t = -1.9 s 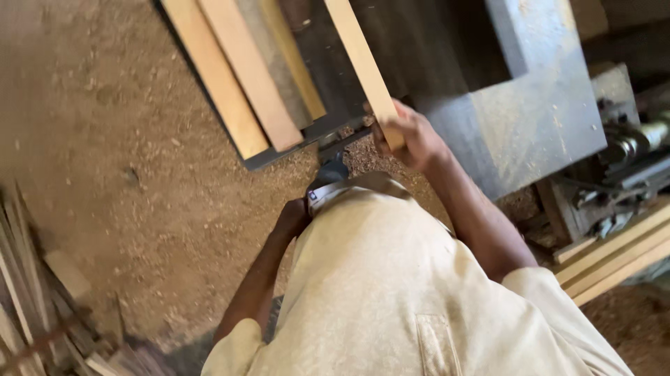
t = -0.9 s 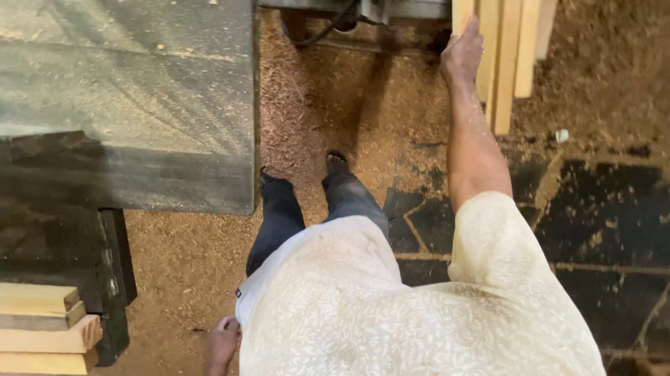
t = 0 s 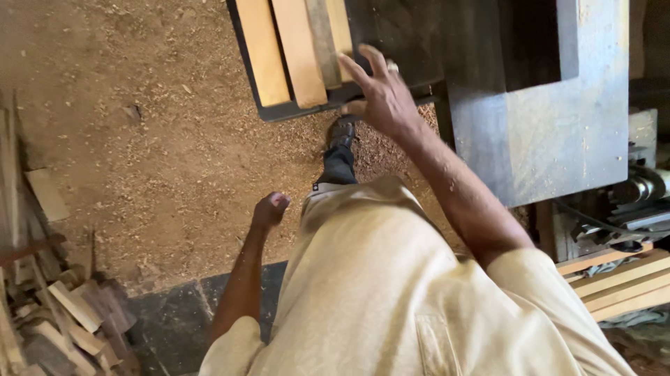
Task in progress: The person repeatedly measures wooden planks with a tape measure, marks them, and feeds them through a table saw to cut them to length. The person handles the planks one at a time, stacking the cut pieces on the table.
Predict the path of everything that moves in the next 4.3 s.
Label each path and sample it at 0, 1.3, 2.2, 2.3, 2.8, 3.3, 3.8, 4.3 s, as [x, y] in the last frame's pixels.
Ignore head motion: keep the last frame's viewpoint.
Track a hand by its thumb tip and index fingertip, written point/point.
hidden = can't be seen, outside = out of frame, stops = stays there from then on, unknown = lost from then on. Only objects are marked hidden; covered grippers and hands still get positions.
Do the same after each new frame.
yellowish wooden plank: [338, 26] [435, 93] [448, 90] [450, 93] [468, 112] [466, 113] [471, 113] [514, 113]
left hand: [294, 193]/[288, 194] [421, 74]/[471, 81] [444, 63]/[483, 104] [416, 46]/[468, 81] [442, 56]/[472, 88] [444, 58]/[470, 86] [448, 59]/[476, 90] [501, 74]/[539, 97]
right hand: [349, 112]/[349, 61] [447, 219]/[450, 192] [452, 205]/[489, 176] [462, 210]/[502, 189] [453, 203]/[529, 215] [452, 201]/[529, 205] [453, 200]/[532, 205] [502, 241]/[540, 239]

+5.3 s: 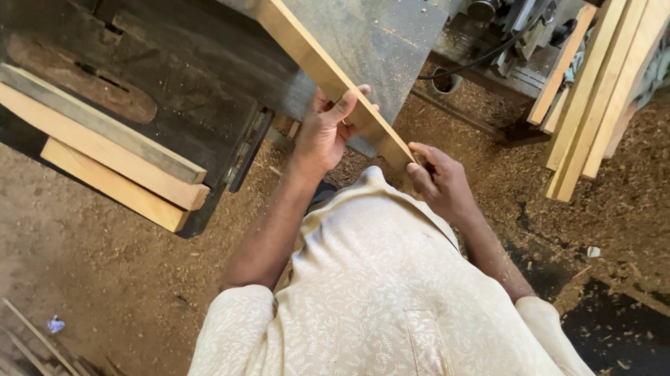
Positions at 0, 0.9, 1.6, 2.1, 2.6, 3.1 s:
yellowish wooden plank: [335, 84] [308, 96] [263, 52] [265, 55] [268, 57] [265, 48]
left hand: [351, 97]/[351, 85] [310, 116]/[309, 109] [287, 205]/[287, 203] [261, 234]/[266, 233] [225, 246]/[229, 244] [195, 254]/[201, 245]
right hand: [410, 169]/[411, 145] [369, 137]/[354, 135] [285, 94]/[276, 66] [233, 67]/[206, 27] [197, 44]/[183, 9] [192, 33]/[187, 8]

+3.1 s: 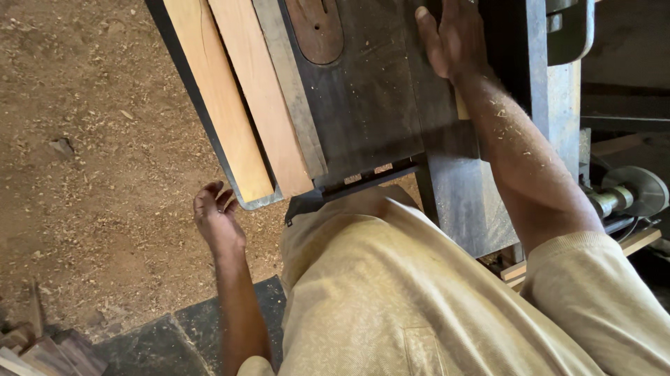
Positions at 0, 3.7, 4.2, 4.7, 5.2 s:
yellowish wooden plank: [461, 102] hidden [652, 221] [509, 319] [574, 314]
left hand: [204, 192]/[214, 185] [198, 179]/[227, 159] [200, 166]/[225, 152] [313, 202]/[304, 199] [418, 262]/[420, 246]

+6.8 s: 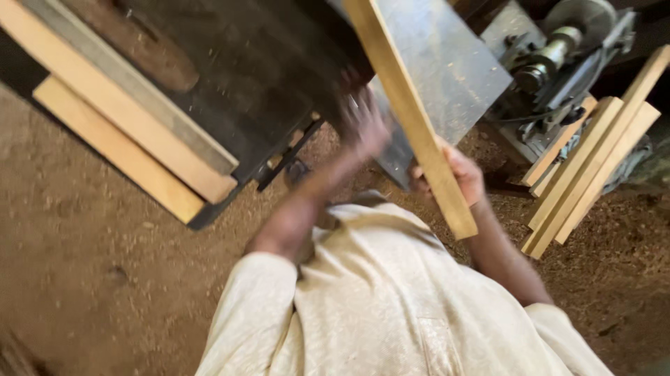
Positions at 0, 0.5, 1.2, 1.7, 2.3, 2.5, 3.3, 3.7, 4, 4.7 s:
yellowish wooden plank: [405, 104] [405, 122] [538, 181] [556, 136] stops
wooden plank with a grey weathered face: [131, 84] [131, 84] [131, 84] [131, 84] [131, 84] [191, 118] [294, 112] [352, 124] [368, 133] [358, 132]
left hand: [390, 109]/[365, 83] [356, 202]/[355, 199] [298, 247]/[292, 249] [281, 274]/[275, 280] [252, 255]/[251, 256] [240, 275]/[244, 275] [254, 98]/[275, 75] [324, 112]/[339, 85] [353, 119]/[346, 113] [289, 97]/[324, 70]
right hand: [450, 153]/[419, 137] [447, 156]/[412, 143] [496, 210]/[503, 214] [560, 135]/[576, 139] [231, 162]/[225, 119] [225, 154]/[220, 112] [402, 159]/[369, 182] [435, 194]/[404, 184] [443, 200]/[414, 193] [438, 225]/[438, 190]

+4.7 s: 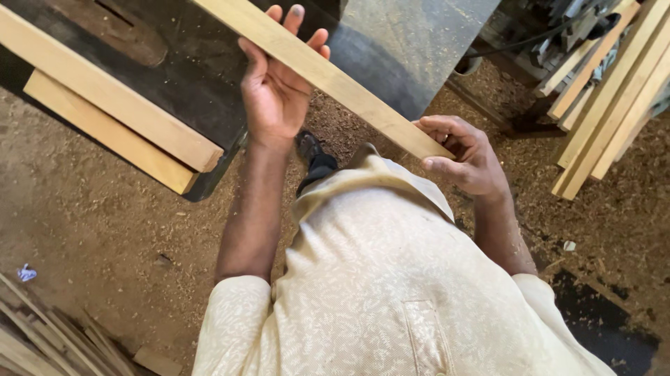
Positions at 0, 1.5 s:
wooden plank with a grey weathered face: [319, 71] [326, 25]
left hand: [242, 45]/[274, 9] [353, 58]/[343, 32]
right hand: [426, 163]/[423, 125] [399, 95]/[399, 79]

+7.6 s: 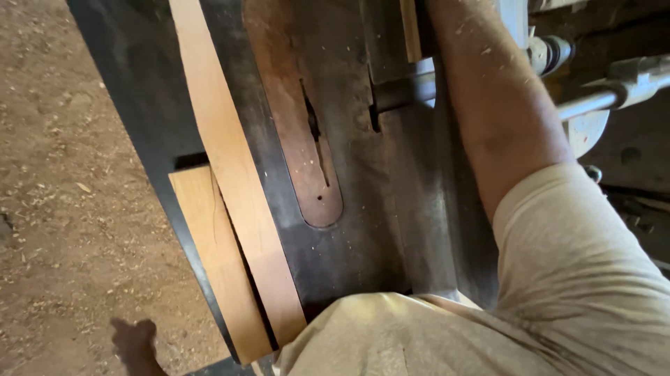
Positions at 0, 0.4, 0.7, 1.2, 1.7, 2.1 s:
wooden plank with a grey weathered face: hidden [375, 22] [384, 39] [490, 275] outside outside
left hand: [149, 322]/[105, 315] [156, 335]/[110, 329] [91, 335]/[23, 341] [277, 314]/[237, 270] outside outside

